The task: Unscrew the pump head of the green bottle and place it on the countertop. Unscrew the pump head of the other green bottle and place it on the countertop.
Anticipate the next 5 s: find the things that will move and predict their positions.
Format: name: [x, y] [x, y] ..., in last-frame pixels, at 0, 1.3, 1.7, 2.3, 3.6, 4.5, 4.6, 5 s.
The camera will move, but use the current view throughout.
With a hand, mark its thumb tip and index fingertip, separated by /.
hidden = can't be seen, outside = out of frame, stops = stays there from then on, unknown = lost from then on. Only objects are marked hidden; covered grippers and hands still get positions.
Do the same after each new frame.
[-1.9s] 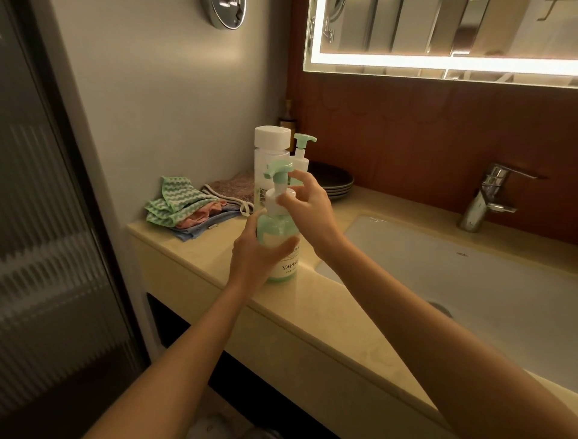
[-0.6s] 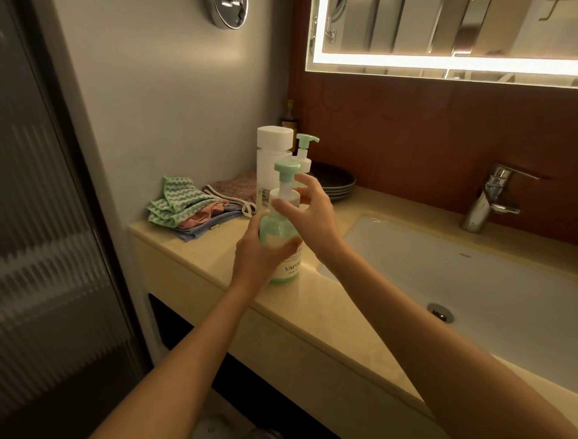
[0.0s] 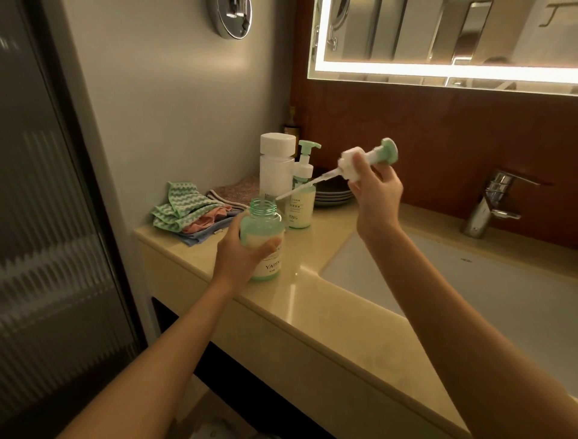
green bottle: [263, 241] [236, 222] stops
green and white pump head: [361, 160] [286, 237] [286, 237] [286, 237] hidden hidden hidden hidden
green bottle: [302, 203] [302, 203] [302, 203] [306, 204] [308, 251] stops
green and white pump head: [305, 158] [305, 158] [305, 158] [312, 158] [319, 189] stops
left hand: [283, 240]/[256, 211] [273, 197]/[270, 203] [287, 188]/[289, 190] [284, 196]/[284, 195] [323, 254]/[297, 221] stops
right hand: [353, 156]/[359, 155] [316, 207]/[317, 219] [311, 177]/[325, 171] [304, 166]/[311, 161] [298, 203]/[314, 187] [291, 198]/[308, 183] [290, 199]/[313, 182] [291, 198]/[313, 176]

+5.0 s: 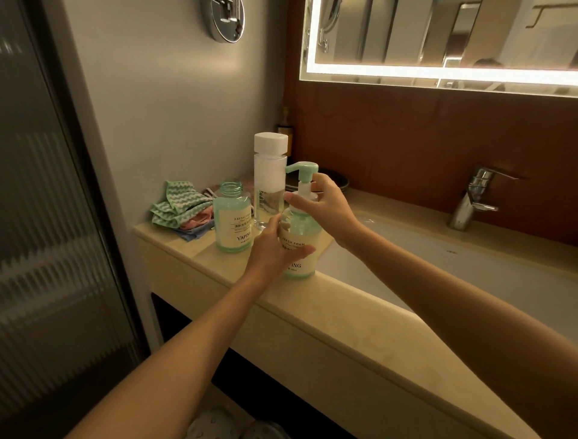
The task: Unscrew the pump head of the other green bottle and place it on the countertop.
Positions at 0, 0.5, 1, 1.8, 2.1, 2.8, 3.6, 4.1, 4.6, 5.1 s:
right hand: [283, 193]/[304, 172] [283, 194]/[310, 171] [284, 191]/[307, 173] [294, 189]/[305, 176] [289, 197]/[306, 186] [288, 191]/[307, 172] [283, 196]/[305, 183] [286, 194]/[306, 181] [285, 196]/[307, 177] [284, 192]/[306, 176]

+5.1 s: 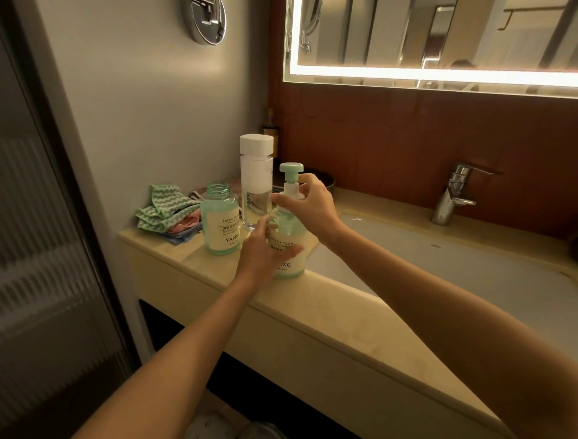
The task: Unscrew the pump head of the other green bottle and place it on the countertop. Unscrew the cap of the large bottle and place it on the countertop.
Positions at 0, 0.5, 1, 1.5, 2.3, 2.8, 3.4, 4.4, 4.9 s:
green bottle: [287, 243] [287, 243] [287, 243] [288, 244] [288, 244] [286, 238] [279, 225] [278, 214] [277, 216]
green and white pump head: [291, 185] [290, 184] [289, 184] [290, 184] [291, 186] [324, 147] [332, 198] [306, 211] [306, 211]
large clear frosted bottle: [256, 189] [256, 189] [256, 189] [256, 189] [256, 189] [256, 189] [256, 189] [256, 189] [253, 174]
left hand: [302, 246]/[278, 215] [302, 245]/[276, 213] [302, 245]/[278, 214] [301, 245]/[277, 215] [302, 246]/[277, 216] [300, 245]/[275, 215] [292, 233]/[267, 206] [291, 217]/[254, 191] [257, 196]/[245, 188]
right hand: [271, 192]/[292, 176] [275, 192]/[295, 176] [276, 191]/[294, 173] [275, 194]/[292, 175] [282, 187]/[297, 168] [309, 151]/[323, 146] [319, 194]/[330, 202] [276, 164]/[288, 164] [246, 172]/[257, 165]

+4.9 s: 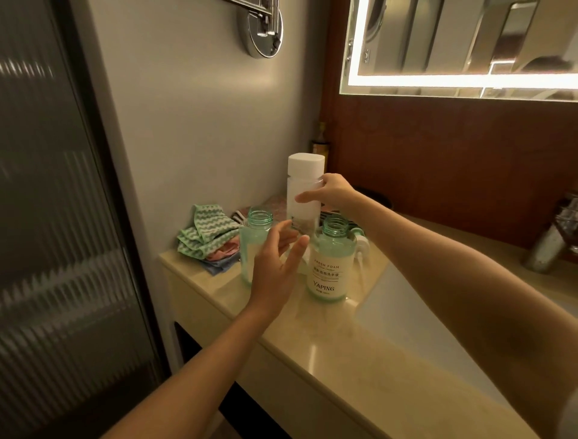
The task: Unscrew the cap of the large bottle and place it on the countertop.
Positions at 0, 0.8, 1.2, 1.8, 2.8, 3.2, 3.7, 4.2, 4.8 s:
large clear frosted bottle: [303, 204] [328, 128] [366, 222] [390, 371] [388, 350] [385, 338] stops
white square cap: [306, 165] [341, 17] [407, 51] [418, 276] [432, 271] [427, 262] [420, 256] [421, 258] [420, 261]
left hand: [308, 233]/[293, 220] [312, 150]/[293, 143] [310, 172]/[303, 174] [307, 261]/[318, 262] [418, 317]/[369, 260] [409, 307]/[367, 256] [411, 307]/[368, 255] [417, 311]/[367, 256] [412, 308]/[366, 255]
right hand: [294, 198]/[307, 189] [311, 95]/[334, 89] [341, 157]/[367, 141] [362, 304]/[390, 267] [374, 237]/[387, 196] [369, 221]/[384, 177] [359, 227]/[373, 193] [356, 224]/[377, 177] [355, 222]/[379, 180]

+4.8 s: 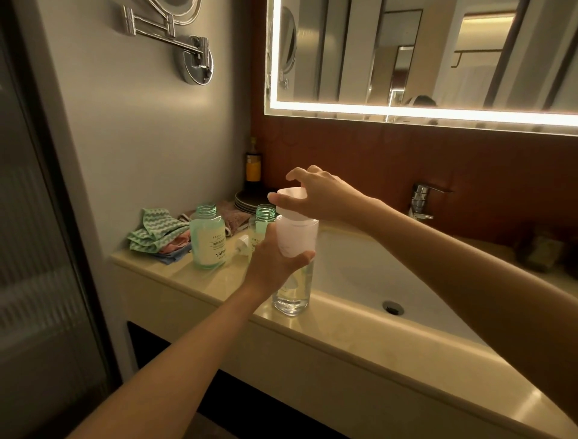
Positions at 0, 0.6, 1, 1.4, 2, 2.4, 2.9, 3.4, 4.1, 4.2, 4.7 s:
white square cap: [294, 202] [292, 200] [293, 201] [292, 202] [294, 202] [291, 200] [291, 199] [291, 200] [295, 200] [294, 199] [303, 190]
right hand: [269, 194]/[285, 172] [268, 204]/[285, 176] [269, 209]/[277, 176] [270, 207]/[274, 183] [270, 192]/[277, 166] [273, 205]/[273, 186] [272, 203]/[273, 187] [269, 197]/[283, 188] [282, 208]/[278, 174] [274, 201]/[280, 173] [284, 189]/[294, 171]

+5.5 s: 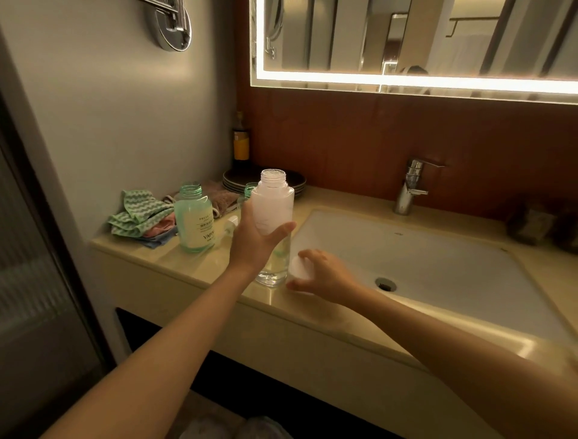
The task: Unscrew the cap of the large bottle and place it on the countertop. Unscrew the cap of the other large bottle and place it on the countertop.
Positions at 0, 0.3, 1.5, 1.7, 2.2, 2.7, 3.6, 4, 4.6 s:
large clear frosted bottle: hidden hidden outside outside outside [566, 205] [461, 295] stops
white square cap: hidden hidden outside outside outside outside [491, 218] stops
left hand: [294, 222]/[260, 195] [261, 228]/[225, 211] outside outside outside [554, 103]/outside [448, 207]/[479, 183] [492, 276]/[456, 232] [489, 273]/[455, 229]
right hand: [284, 281]/[297, 250] [290, 275]/[304, 248] outside outside outside [550, 172]/outside [477, 241]/[496, 221] [470, 195]/[493, 173] [468, 201]/[480, 167]

